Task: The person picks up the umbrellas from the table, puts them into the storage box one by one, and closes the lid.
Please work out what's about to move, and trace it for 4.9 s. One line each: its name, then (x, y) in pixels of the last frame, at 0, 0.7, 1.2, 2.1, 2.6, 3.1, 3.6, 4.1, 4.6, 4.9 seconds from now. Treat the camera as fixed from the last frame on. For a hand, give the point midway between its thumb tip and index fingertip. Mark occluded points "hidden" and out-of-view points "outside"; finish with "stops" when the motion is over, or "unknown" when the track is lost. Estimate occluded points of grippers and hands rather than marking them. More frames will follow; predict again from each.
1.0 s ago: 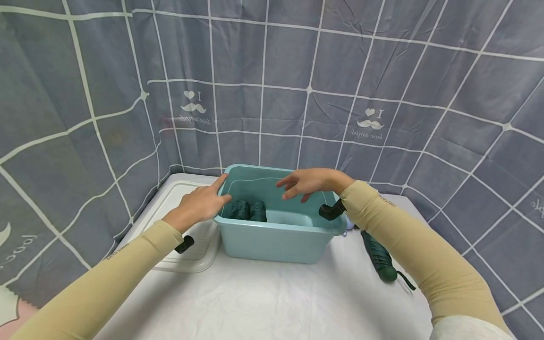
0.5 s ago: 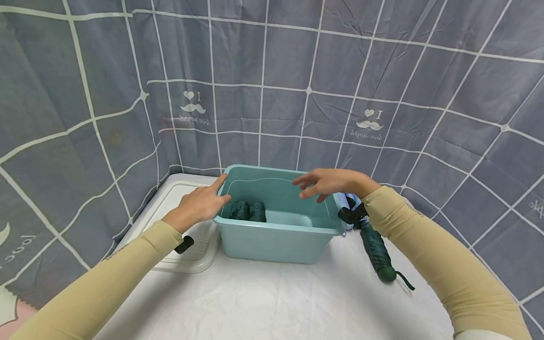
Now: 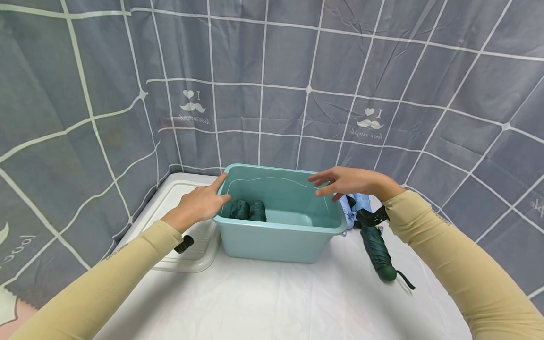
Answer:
right hand: (309, 187) (336, 188) (352, 194) (366, 211) (374, 214) (375, 220) (375, 229) (372, 236) stops

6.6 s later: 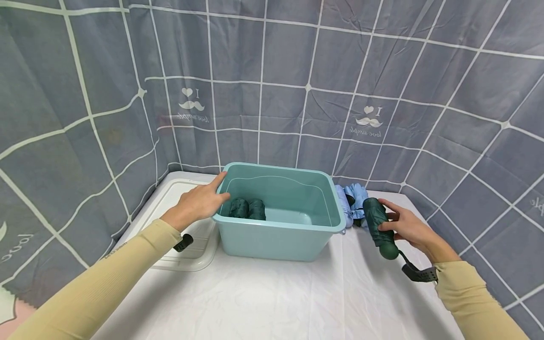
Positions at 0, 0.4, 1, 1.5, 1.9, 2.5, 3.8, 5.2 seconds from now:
dark green folded umbrella: (379, 227) (376, 214) (364, 193) (348, 180) (330, 177) (306, 183) (279, 208) (275, 212)
right hand: (375, 213) (373, 201) (361, 177) (345, 165) (326, 162) (299, 170) (269, 199) (267, 206)

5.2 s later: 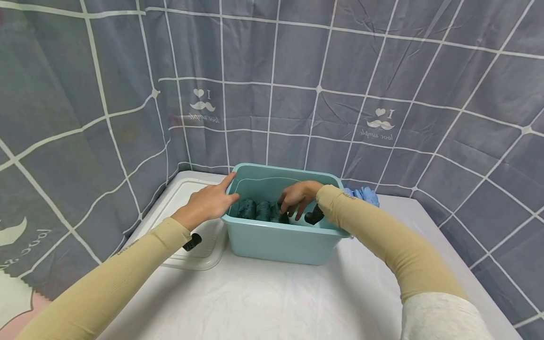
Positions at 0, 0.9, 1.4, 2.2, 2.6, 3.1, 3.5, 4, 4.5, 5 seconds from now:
light blue folded umbrella with black lining: (368, 196) (368, 196) (368, 196) (368, 196) (368, 196) (368, 196) (368, 196) (368, 196) (368, 196) (374, 207)
right hand: (276, 208) (294, 193) (315, 182) (354, 175) (362, 182) (371, 187) (372, 193) (372, 198) stops

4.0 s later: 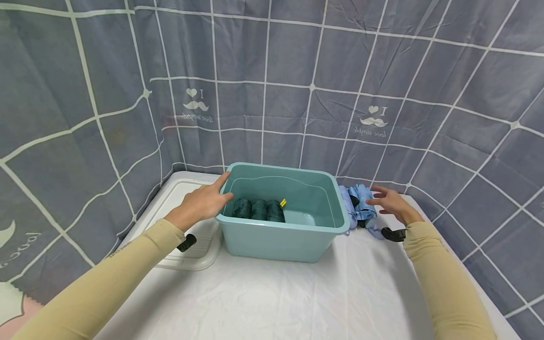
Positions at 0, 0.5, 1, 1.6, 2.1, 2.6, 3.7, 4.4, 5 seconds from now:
light blue folded umbrella with black lining: (362, 203) (362, 203) (362, 204) (362, 204) (365, 201) (369, 194) (370, 179) (354, 174) (338, 178)
right hand: (366, 195) (365, 198) (364, 198) (365, 200) (369, 196) (373, 189) (374, 172) (355, 165) (338, 168)

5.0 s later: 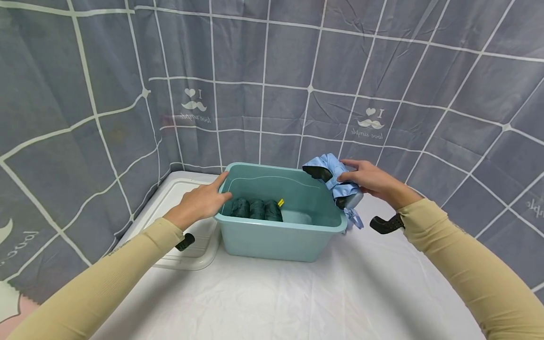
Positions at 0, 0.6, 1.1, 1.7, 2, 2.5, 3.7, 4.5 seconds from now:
light blue folded umbrella with black lining: (336, 178) (315, 189) (302, 196) (294, 204) (291, 207) (289, 209) (285, 211) (290, 212)
right hand: (335, 169) (312, 178) (299, 188) (291, 201) (288, 204) (286, 207) (290, 219) (294, 212)

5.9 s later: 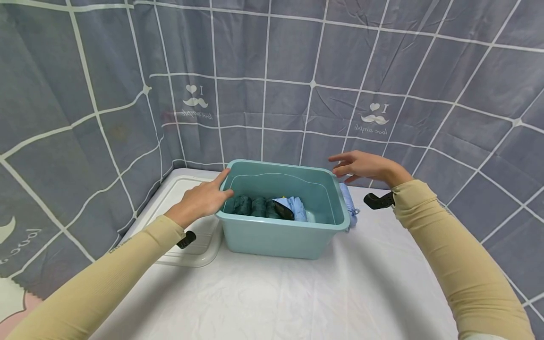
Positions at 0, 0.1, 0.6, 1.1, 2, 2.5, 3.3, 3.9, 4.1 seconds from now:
right hand: (328, 167) (331, 167) (344, 171) (350, 178) (351, 192) (346, 195) stops

